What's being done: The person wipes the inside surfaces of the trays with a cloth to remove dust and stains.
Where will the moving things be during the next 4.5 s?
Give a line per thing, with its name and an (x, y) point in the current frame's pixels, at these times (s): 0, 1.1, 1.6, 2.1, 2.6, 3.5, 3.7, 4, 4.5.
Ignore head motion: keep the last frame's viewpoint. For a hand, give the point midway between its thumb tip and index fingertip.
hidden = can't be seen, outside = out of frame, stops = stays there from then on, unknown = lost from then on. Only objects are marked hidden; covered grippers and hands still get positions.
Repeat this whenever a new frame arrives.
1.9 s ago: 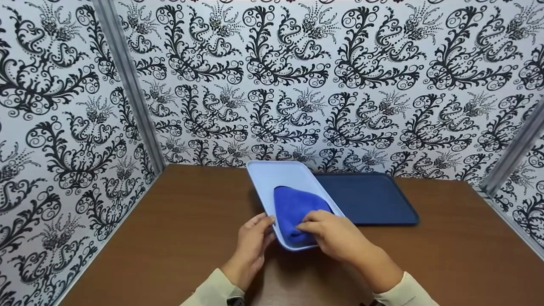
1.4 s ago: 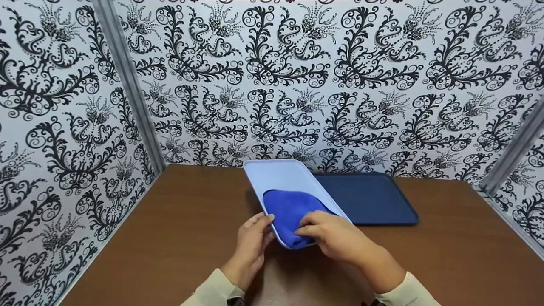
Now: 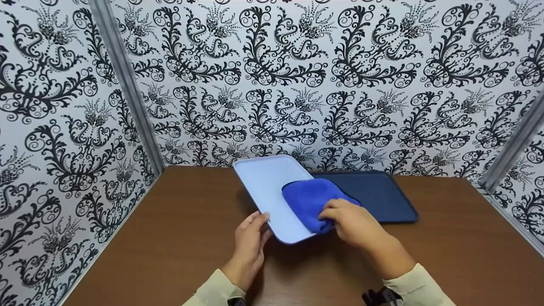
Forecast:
bright blue cloth: (314, 201) (301, 210) (295, 211) (305, 208) (312, 201) (310, 201) (306, 201) (301, 201) (298, 200)
left hand: (270, 214) (268, 213) (267, 213) (270, 214) (270, 214) (275, 215) (275, 215) (277, 216) (280, 216)
right hand: (328, 220) (306, 232) (304, 234) (319, 226) (326, 221) (315, 221) (308, 222) (304, 224) (309, 224)

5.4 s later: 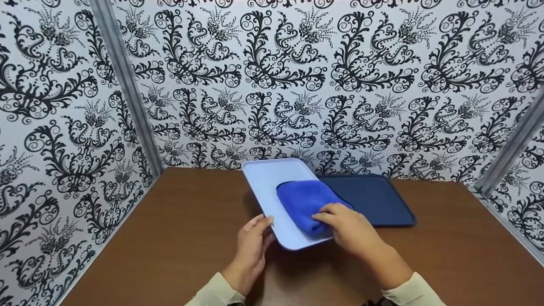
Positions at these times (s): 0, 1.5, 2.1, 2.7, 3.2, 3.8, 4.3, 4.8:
light blue tray: (292, 201) (248, 198) (237, 199) stops
bright blue cloth: (309, 201) (325, 239) (324, 239) (323, 242) (323, 242) (337, 240) stops
left hand: (275, 218) (218, 207) (204, 205) (199, 213) (198, 214) (230, 190) (275, 184) (296, 194)
right hand: (321, 221) (338, 218) (336, 220) (333, 221) (332, 222) (349, 220) stops

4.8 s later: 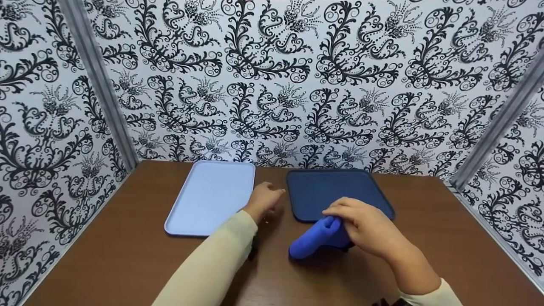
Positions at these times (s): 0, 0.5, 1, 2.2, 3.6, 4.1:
dark navy tray: (337, 195) (337, 195) (338, 194) (332, 195) (329, 197) (323, 202)
bright blue cloth: (321, 236) (321, 237) (321, 238) (320, 238) (350, 213) (371, 190)
left hand: (279, 189) (292, 200) (296, 211) (290, 207) (279, 208) (275, 215)
right hand: (335, 217) (333, 218) (334, 218) (333, 219) (371, 194) (398, 179)

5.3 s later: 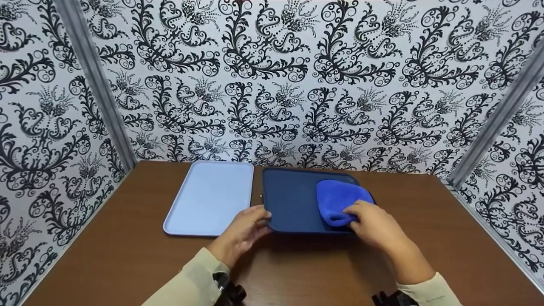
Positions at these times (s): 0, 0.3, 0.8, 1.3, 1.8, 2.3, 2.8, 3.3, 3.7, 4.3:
bright blue cloth: (342, 200) (338, 201) (326, 202) (312, 203) (302, 206) (307, 205) (320, 201) (332, 198) (340, 195) (345, 193)
right hand: (347, 223) (340, 227) (325, 226) (312, 227) (303, 231) (318, 224) (335, 219) (346, 214) (353, 213) (356, 211)

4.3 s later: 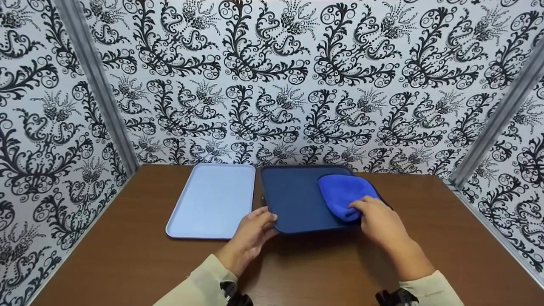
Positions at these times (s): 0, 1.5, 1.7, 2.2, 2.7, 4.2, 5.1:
bright blue cloth: (347, 194) (300, 191) (293, 191) (298, 193) (321, 190) (315, 182) (290, 172)
right hand: (358, 212) (302, 211) (297, 211) (310, 210) (333, 207) (316, 202) (291, 194)

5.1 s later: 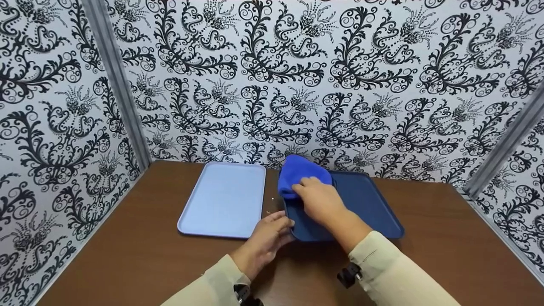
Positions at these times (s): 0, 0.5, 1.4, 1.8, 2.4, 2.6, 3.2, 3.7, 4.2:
bright blue cloth: (302, 174) (305, 178) (348, 176) (355, 178) (346, 178) (341, 178) (319, 176) (305, 177) (301, 185)
right hand: (302, 196) (316, 196) (355, 193) (362, 196) (348, 196) (343, 196) (321, 195) (309, 197) (312, 205)

